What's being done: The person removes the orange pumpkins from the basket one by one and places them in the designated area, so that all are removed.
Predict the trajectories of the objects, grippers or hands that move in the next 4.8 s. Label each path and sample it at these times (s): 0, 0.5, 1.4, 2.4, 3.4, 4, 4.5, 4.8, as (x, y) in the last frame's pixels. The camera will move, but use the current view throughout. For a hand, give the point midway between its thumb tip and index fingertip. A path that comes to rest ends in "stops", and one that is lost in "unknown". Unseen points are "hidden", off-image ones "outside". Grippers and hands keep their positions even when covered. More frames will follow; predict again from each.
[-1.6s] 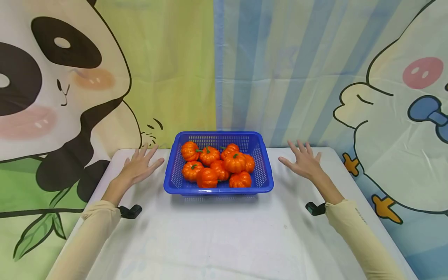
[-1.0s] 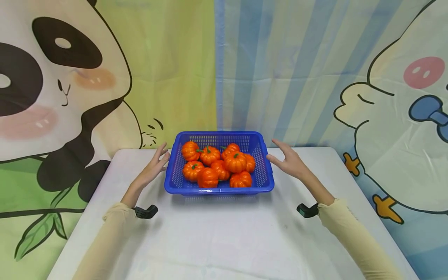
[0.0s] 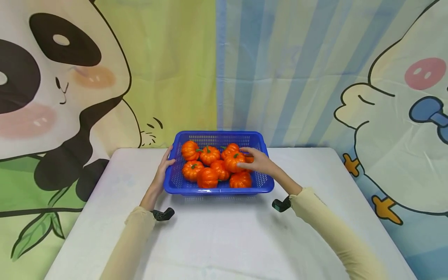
small orange pumpkin: (234, 162) (235, 162) (240, 162) (258, 169) (277, 149) (281, 147) (277, 151) (277, 151)
right hand: (237, 158) (234, 161) (239, 160) (257, 168) (279, 148) (282, 147) (277, 152) (278, 153)

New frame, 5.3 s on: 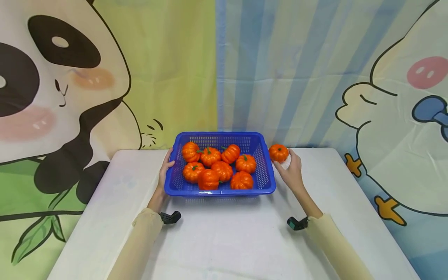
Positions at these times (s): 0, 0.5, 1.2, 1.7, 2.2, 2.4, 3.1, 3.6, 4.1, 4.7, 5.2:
small orange pumpkin: (222, 172) (222, 172) (222, 172) (222, 172) (219, 172) (219, 172) (220, 169) (233, 162) (272, 153) (295, 142) (302, 143)
right hand: (282, 156) (281, 184) (236, 176) (214, 168) (213, 172) (213, 172) (214, 169) (228, 162) (270, 151) (291, 139) (301, 137)

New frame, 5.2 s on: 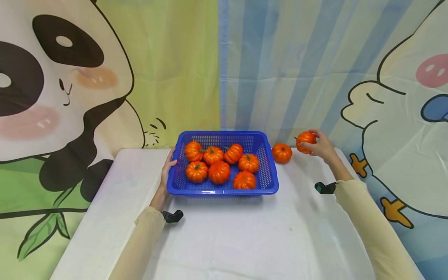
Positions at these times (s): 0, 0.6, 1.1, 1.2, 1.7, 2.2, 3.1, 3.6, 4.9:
small orange pumpkin: (306, 142) (308, 144) (309, 142) (309, 142) (307, 144) (304, 146) (301, 153) stops
right hand: (305, 136) (307, 137) (311, 138) (311, 138) (308, 141) (306, 145) (302, 154) (302, 151) (244, 161)

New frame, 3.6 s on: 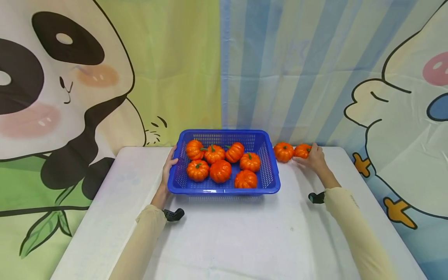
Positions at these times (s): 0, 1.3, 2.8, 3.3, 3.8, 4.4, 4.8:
small orange pumpkin: (235, 152) (235, 152) (232, 153) (233, 152) (237, 157) (270, 169) (301, 169)
right hand: (304, 150) (246, 161) (228, 150) (230, 149) (235, 155) (271, 166) (305, 167)

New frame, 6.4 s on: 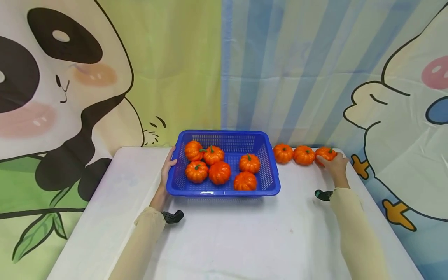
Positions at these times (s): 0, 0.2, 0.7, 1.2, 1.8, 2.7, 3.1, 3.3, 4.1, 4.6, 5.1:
small orange pumpkin: (220, 173) (220, 173) (220, 173) (220, 173) (220, 173) (220, 173) (219, 174) (219, 172) (249, 168) (268, 167) (285, 161)
right hand: (330, 155) (330, 155) (326, 143) (289, 164) (248, 169) (215, 172) (214, 172) (215, 170) (246, 166) (264, 165) (283, 159)

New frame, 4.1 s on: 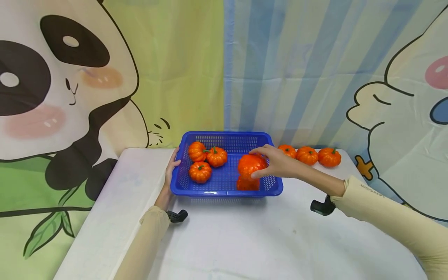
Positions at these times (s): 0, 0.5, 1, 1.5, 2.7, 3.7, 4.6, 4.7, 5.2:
small orange pumpkin: (252, 168) (270, 168) (287, 161) (297, 157) (299, 163) (302, 165) (298, 169) (299, 169) (292, 172)
right hand: (248, 166) (266, 165) (285, 159) (296, 155) (295, 161) (297, 160) (300, 168) (301, 168) (295, 173)

